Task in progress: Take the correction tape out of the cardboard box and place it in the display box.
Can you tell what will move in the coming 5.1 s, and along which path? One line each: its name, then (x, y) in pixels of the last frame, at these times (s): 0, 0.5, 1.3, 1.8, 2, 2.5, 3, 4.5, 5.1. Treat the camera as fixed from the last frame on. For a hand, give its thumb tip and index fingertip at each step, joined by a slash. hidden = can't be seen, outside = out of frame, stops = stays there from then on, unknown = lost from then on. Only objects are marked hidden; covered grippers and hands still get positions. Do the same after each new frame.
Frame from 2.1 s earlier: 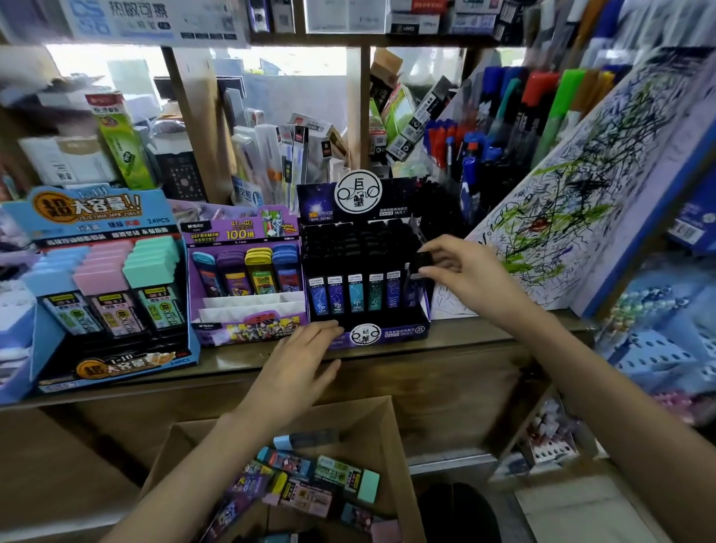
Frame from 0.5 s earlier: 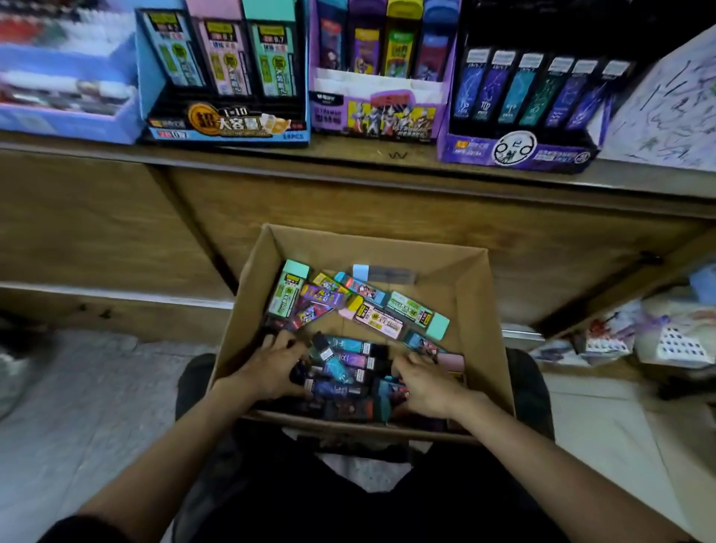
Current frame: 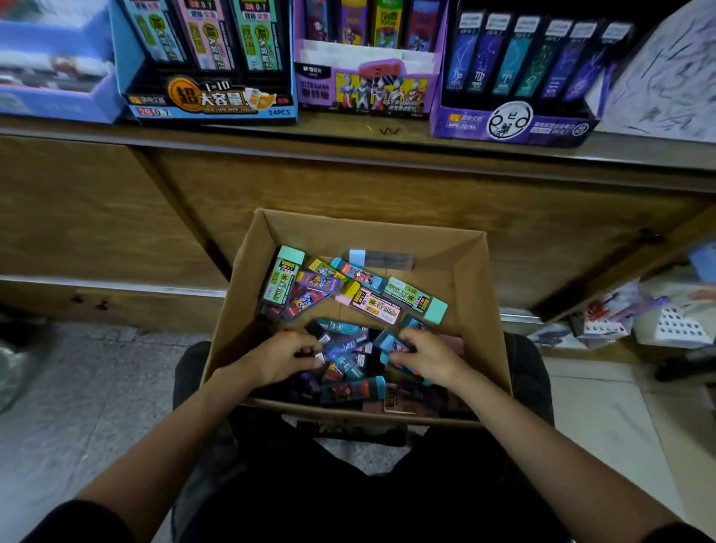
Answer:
blue Ultraman case: (394, 345) (400, 305) (407, 243) (383, 168) (358, 129) (334, 106) outside outside hidden
blue Ultraman case: hidden (381, 305) (334, 226) (317, 178) (310, 180) (306, 157) (250, 145) outside (319, 5)
dark blue zodiac case with black cap: hidden (369, 282) (340, 158) (332, 97) (328, 99) (293, 80) (257, 62) (259, 78) (251, 86)
left hand: (320, 363)/(318, 358) (379, 305)/(372, 298) (332, 210)/(343, 219) (328, 165)/(335, 171) (324, 172)/(328, 173) (318, 154)/(320, 156) (238, 114)/(258, 137) (239, 93)/(254, 124) (230, 100)/(249, 132)
right hand: (385, 355)/(393, 350) (391, 289)/(386, 278) (393, 251)/(378, 222) (377, 173)/(380, 148) (385, 100)/(379, 92) (354, 43)/(360, 42) outside outside outside

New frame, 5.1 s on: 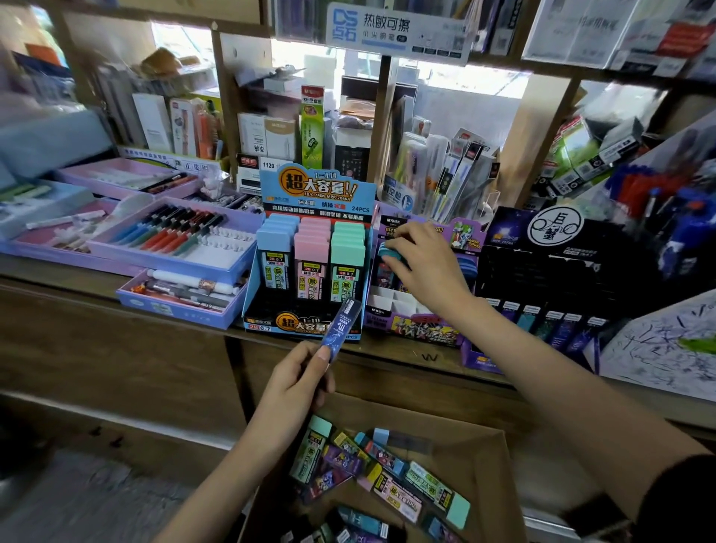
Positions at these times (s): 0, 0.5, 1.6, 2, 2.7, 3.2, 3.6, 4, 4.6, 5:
dark blue zodiac case with black cap: (339, 330) (367, 345) (507, 312) (492, 314) (489, 322) stops
teal zodiac case with black cap: hidden hidden hidden hidden (363, 522) (363, 522) (381, 534) outside outside (405, 521)
teal zodiac case with grey back: hidden hidden hidden hidden hidden hidden hidden hidden outside (397, 502)
left hand: (329, 350)/(334, 367) (372, 358)/(365, 358) (450, 347)/(443, 311) (445, 348)/(441, 311) outside/(353, 491) outside/(303, 503) outside/(327, 508) outside/(385, 516) outside outside/(390, 519)
right hand: (388, 255)/(391, 242) (396, 329)/(389, 328) (515, 302)/(513, 287) (501, 304)/(503, 284) (449, 502)/(441, 486) outside/(372, 502) outside/(382, 519) outside/(392, 534) outside (413, 526)/(419, 499)

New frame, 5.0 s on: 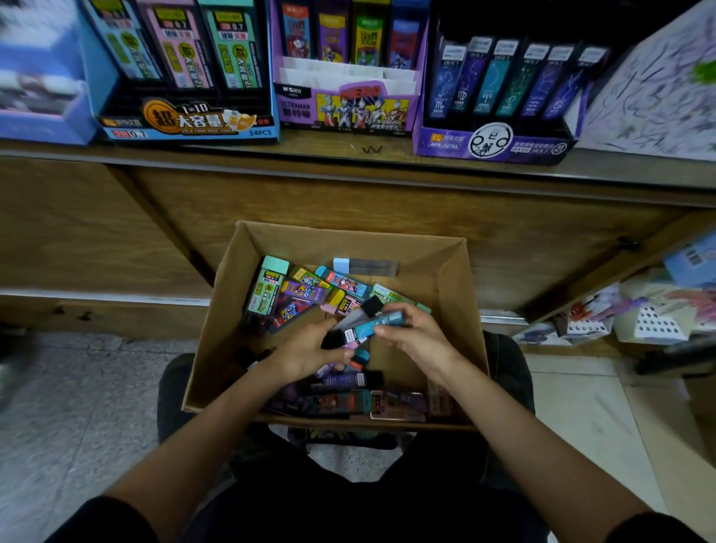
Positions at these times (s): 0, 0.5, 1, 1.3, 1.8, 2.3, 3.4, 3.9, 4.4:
teal zodiac case with black cap: (365, 329) (394, 234) (358, 231) (381, 199) (519, 35) (469, 82) stops
pink-purple zodiac case with black cap: (339, 358) (336, 269) (324, 205) (343, 175) (360, 157) (373, 158) (540, 93) (511, 71) (500, 87)
teal zodiac case with grey back: (356, 316) (319, 231) (291, 162) (313, 117) (337, 107) (354, 107) (381, 109) (412, 126) (436, 122)
left hand: (354, 352)/(351, 330) (347, 270)/(344, 254) (333, 202)/(326, 200) (357, 165)/(351, 159) (368, 143)/(370, 131) (382, 146)/(383, 132) (359, 119)/(400, 127) (406, 146)/(406, 137) (427, 143)/(429, 131)
right hand: (372, 331)/(377, 310) (414, 239)/(416, 224) (364, 256)/(366, 227) (361, 167)/(348, 168) outside (488, 46)/(487, 36) (555, 35)/(540, 35) (531, 27)/(536, 8) (523, 31)/(526, 54)

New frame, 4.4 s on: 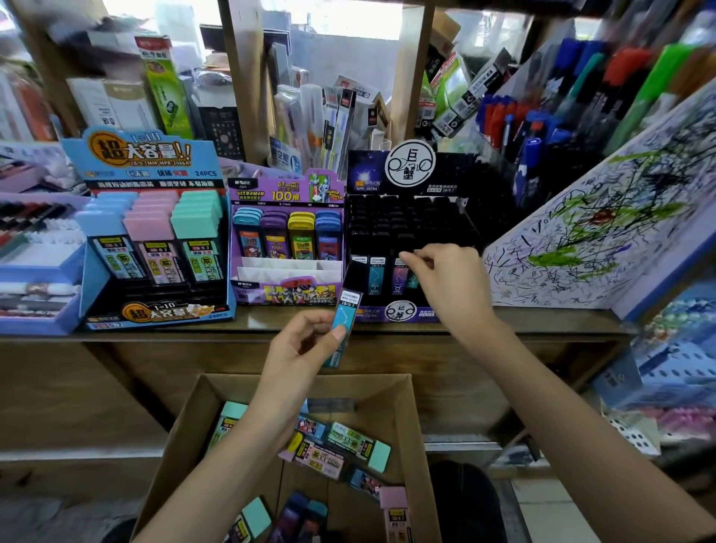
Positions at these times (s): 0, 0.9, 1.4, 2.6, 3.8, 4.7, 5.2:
teal zodiac case with grey back: (345, 313) (419, 269) (415, 276) stops
wide pink-capped case: outside outside outside outside (329, 480) (266, 402) (212, 351)
wide pink-capped case: (396, 516) (396, 516) (396, 516) (368, 501) (264, 492) (272, 412) (226, 359)
violet zodiac case with black cap: hidden hidden hidden hidden (357, 513) (366, 407) (300, 322)
left hand: (340, 328)/(342, 318) (365, 300)/(337, 269) (349, 308)/(345, 284) (371, 499)/(373, 484) (268, 480)/(272, 464) (269, 394)/(274, 382) (224, 340)/(230, 324)
right hand: (403, 246)/(414, 253) (423, 258)/(417, 250) (424, 265)/(433, 276) (420, 463)/(426, 442) (342, 500)/(341, 488) (344, 383)/(339, 387) (305, 314)/(309, 293)

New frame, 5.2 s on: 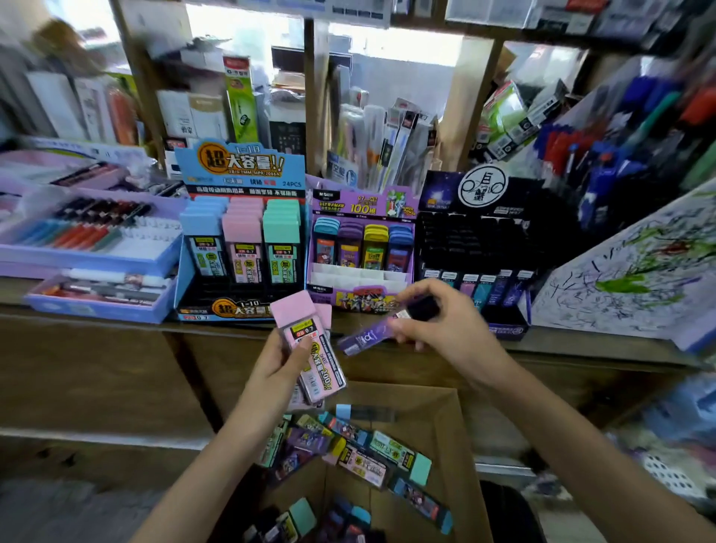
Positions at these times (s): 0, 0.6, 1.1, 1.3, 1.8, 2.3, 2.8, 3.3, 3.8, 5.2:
wide pink-capped case: (308, 347) (336, 328) (359, 330) (367, 332) (387, 332) (400, 324) (319, 289) (236, 258) (238, 260) hidden
wide pink-capped case: (313, 356) (340, 341) (368, 341) (377, 341) (398, 342) (387, 344) (270, 333) (131, 378) (140, 364) (237, 261)
violet zodiac case with black cap: (386, 327) (528, 274) (511, 279) (512, 283) (506, 290) stops
left hand: (307, 339)/(313, 324) (338, 321)/(343, 304) (361, 324)/(363, 304) (368, 324)/(372, 304) (389, 325)/(394, 305) (403, 324)/(397, 304) (274, 312)/(281, 305) (133, 356)/(144, 349) (139, 343)/(154, 335) (220, 323)/(215, 291)
right hand: (389, 320)/(394, 300) (535, 255)/(530, 256) (513, 267)/(518, 263) (516, 270)/(512, 266) (507, 280)/(513, 286) (456, 280)/(453, 293) (327, 251)/(331, 253) (232, 242)/(242, 234) (239, 246)/(265, 260) (232, 236)/(242, 219)

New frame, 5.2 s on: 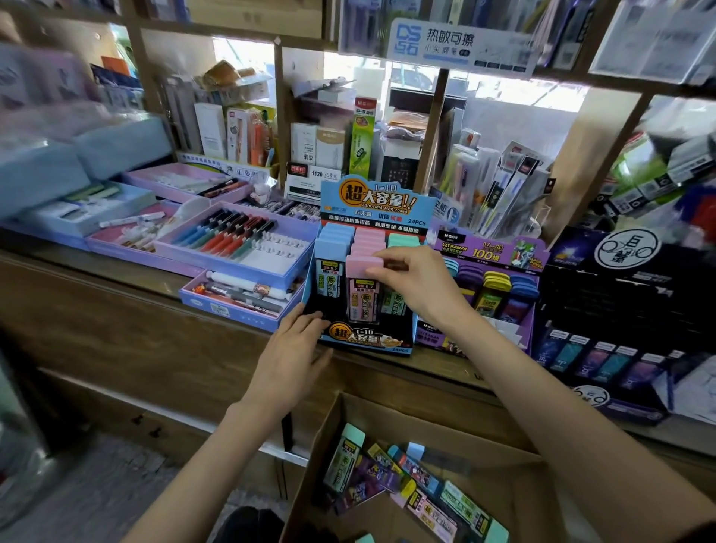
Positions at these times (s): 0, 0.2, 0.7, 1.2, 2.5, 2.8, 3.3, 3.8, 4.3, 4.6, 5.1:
wide mint-capped case: (473, 513) (473, 513) (473, 513) (464, 508) outside outside (453, 538) (435, 444) (429, 299) (410, 282) (396, 285)
wide mint-capped case: (343, 458) (343, 458) (343, 458) (350, 448) (372, 518) (358, 507) (410, 467) (385, 441) (344, 391) (329, 402) (324, 403)
left hand: (332, 344)/(330, 312) (331, 346)/(329, 312) (357, 407)/(359, 384) (370, 481)/(354, 440) (388, 536)/(353, 496) (375, 515)/(361, 501) (437, 477)/(429, 459) (416, 453)/(407, 433) (355, 374)/(361, 375) (340, 382)/(347, 387) (335, 382)/(343, 381)
right hand: (364, 267)/(370, 250) (363, 277)/(368, 268) (413, 339)/(415, 345) (461, 518)/(457, 478) outside/(458, 538) outside/(450, 542) (453, 535)/(443, 501) (454, 430)/(446, 419) (446, 277)/(448, 270) (410, 261)/(410, 249) (394, 266)/(394, 255)

